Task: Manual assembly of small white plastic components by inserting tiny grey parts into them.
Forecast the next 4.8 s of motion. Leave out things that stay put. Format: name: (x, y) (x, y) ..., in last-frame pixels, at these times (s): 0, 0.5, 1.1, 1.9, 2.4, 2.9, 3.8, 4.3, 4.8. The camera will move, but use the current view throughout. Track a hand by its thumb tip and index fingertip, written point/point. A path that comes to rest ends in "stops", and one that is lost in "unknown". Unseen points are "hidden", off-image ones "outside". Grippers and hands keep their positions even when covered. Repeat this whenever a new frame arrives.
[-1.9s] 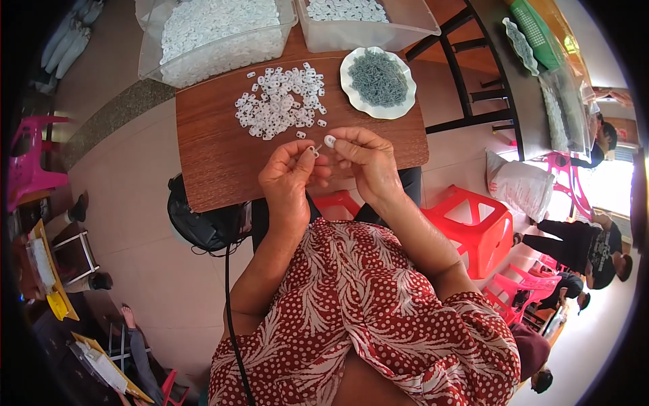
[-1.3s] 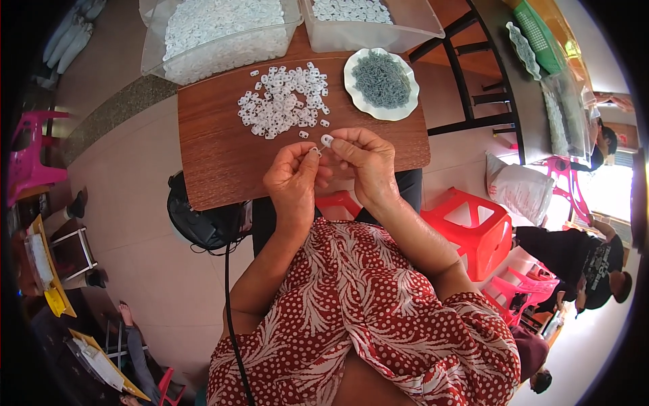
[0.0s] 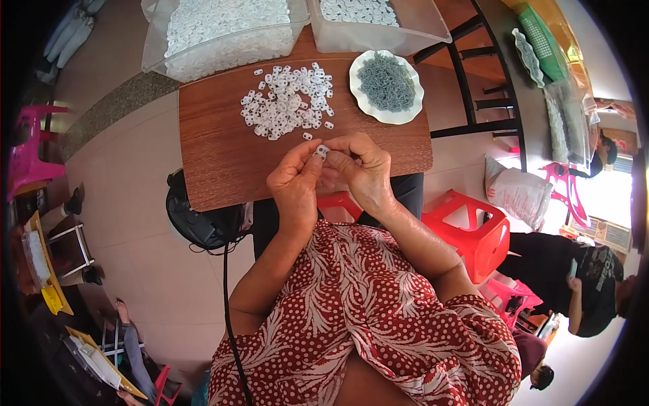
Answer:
small white plastic inner piece: (319, 153) (323, 153) (324, 156) (325, 156) (322, 157) (331, 152) (333, 159) stops
white plastic outer shell: (323, 150) (328, 152) (330, 154) (329, 156) (326, 156) (335, 152) (337, 160) stops
left hand: (318, 156)/(320, 144) (313, 157)/(318, 144) (323, 159)/(322, 141) (324, 161)/(321, 142) (320, 159)/(319, 145) (328, 157)/(326, 139) (330, 162)/(329, 146) (327, 161)/(330, 147) (330, 169)/(329, 148)
right hand: (333, 155)/(330, 145) (331, 164)/(332, 145) (331, 166)/(335, 147) (330, 168)/(334, 145) (327, 167)/(332, 145) (335, 164)/(340, 140) (333, 170)/(344, 146) stops

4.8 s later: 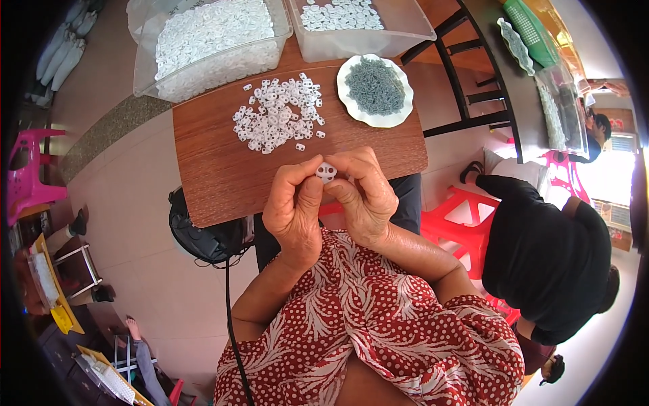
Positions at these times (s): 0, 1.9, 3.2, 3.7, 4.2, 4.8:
small white plastic inner piece: (300, 147) hidden (310, 159) (311, 153) (308, 158) (308, 168)
left hand: (318, 181)/(317, 160) (302, 150)/(303, 143) (308, 163)/(304, 162) (312, 156)/(308, 156) (307, 158)/(307, 156) (308, 168)/(308, 166)
right hand: (325, 182)/(333, 158) (356, 33)/(358, 28) (371, 125)/(369, 121) (370, 127)/(372, 124) (325, 162)/(322, 157) (322, 165)/(322, 153)

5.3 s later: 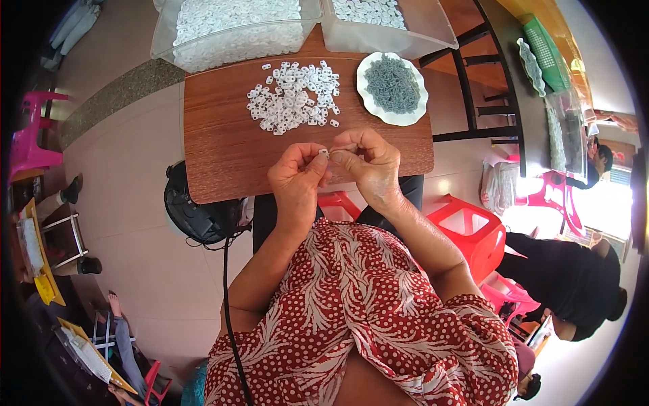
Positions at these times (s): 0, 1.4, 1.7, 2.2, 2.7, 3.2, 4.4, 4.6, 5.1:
small white plastic inner piece: (323, 152) (290, 135) (284, 139) (283, 137) (306, 130) (325, 141) (329, 152) stops
white plastic outer shell: hidden hidden hidden hidden (317, 129) (340, 140) (344, 145) (342, 146) (337, 147)
left hand: (325, 153)/(325, 150) (288, 134)/(290, 135) (283, 139)/(284, 139) (281, 137)/(282, 137) (304, 130)/(305, 127) (325, 141)/(326, 138) (331, 154)/(330, 144) stops
right hand: (338, 153)/(339, 144) (314, 105)/(310, 99) (322, 106)/(319, 97) (309, 102)/(308, 99) (326, 135)/(324, 126) (344, 144)/(342, 127) (351, 146)/(349, 139) (348, 145)/(347, 141) (343, 149)/(341, 144)

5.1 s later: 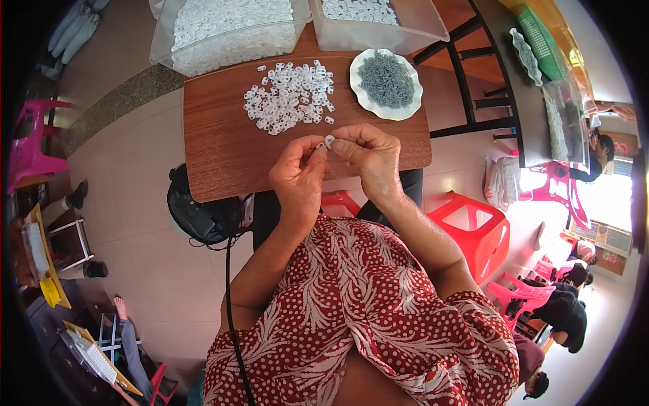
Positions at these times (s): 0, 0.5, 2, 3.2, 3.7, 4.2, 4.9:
left hand: (323, 149)/(323, 141) (326, 150)/(322, 135) (327, 149)/(327, 134) (328, 150)/(330, 141) (323, 154)/(326, 143) (319, 147)/(323, 141) (331, 128)/(334, 123)
right hand: (336, 142)/(334, 138) (340, 146)/(335, 139) (336, 158)/(337, 137) (335, 160)/(343, 139) (332, 162)/(340, 142) (332, 154)/(337, 143) (382, 1)/outside

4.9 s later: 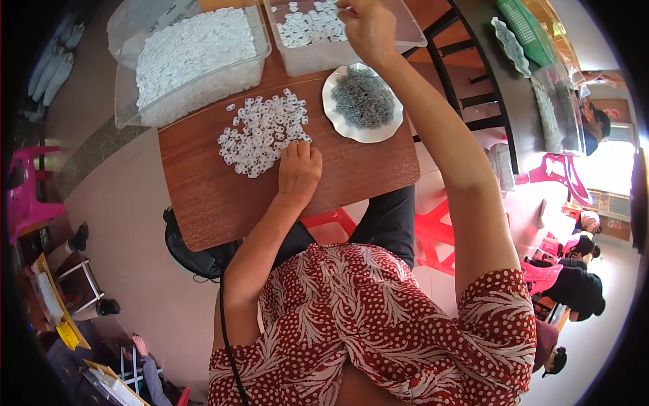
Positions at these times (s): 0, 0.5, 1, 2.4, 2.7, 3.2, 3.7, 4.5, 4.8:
small white plastic inner piece: hidden hidden hidden (295, 181) (298, 188) (293, 193) (293, 197) (295, 201) (295, 202)
tiny grey spring: hidden hidden hidden hidden (316, 175) (301, 198) (302, 199) (302, 205) (301, 206)
left hand: (311, 158)/(312, 152) (306, 160)/(306, 157) (306, 176)/(305, 172) (295, 184)/(295, 179) (298, 194)/(296, 184) (294, 196)/(291, 187) (292, 201)/(293, 196) (297, 208)/(297, 202) (296, 208)/(297, 203)
right hand: (344, 13)/(343, 6) (360, 93)/(358, 88) (359, 135)/(360, 131) (360, 148)/(363, 147) (323, 180)/(322, 177) (306, 202)/(307, 198) (312, 199)/(310, 197) (311, 207)/(309, 202) (310, 208)/(309, 205)

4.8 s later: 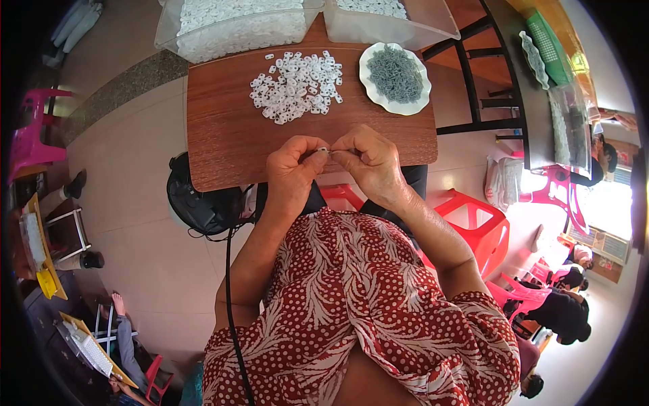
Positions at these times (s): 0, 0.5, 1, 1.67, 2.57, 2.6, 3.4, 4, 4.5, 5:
small white plastic inner piece: (322, 149) (326, 151) (315, 144) (291, 133) (313, 130) (314, 130) (315, 135) (319, 135) stops
white plastic outer shell: hidden hidden hidden hidden (324, 121) (325, 120) (321, 124) (322, 131) (324, 132) (326, 135)
left hand: (327, 151)/(327, 147) (328, 153)/(327, 149) (316, 146)/(318, 141) (287, 132)/(292, 129) (309, 127)/(312, 124) (310, 128)/(312, 125) (313, 134)/(315, 129) (320, 136)/(315, 119) (322, 138)/(319, 119) (319, 138)/(319, 122)
right hand: (339, 155)/(339, 150) (337, 152)/(338, 150) (328, 144)/(328, 143) (309, 96)/(302, 91) (329, 119)/(322, 114) (330, 120)/(324, 114) (326, 126)/(322, 118) (333, 135)/(326, 124) (336, 135)/(329, 124) (328, 149)/(328, 125)

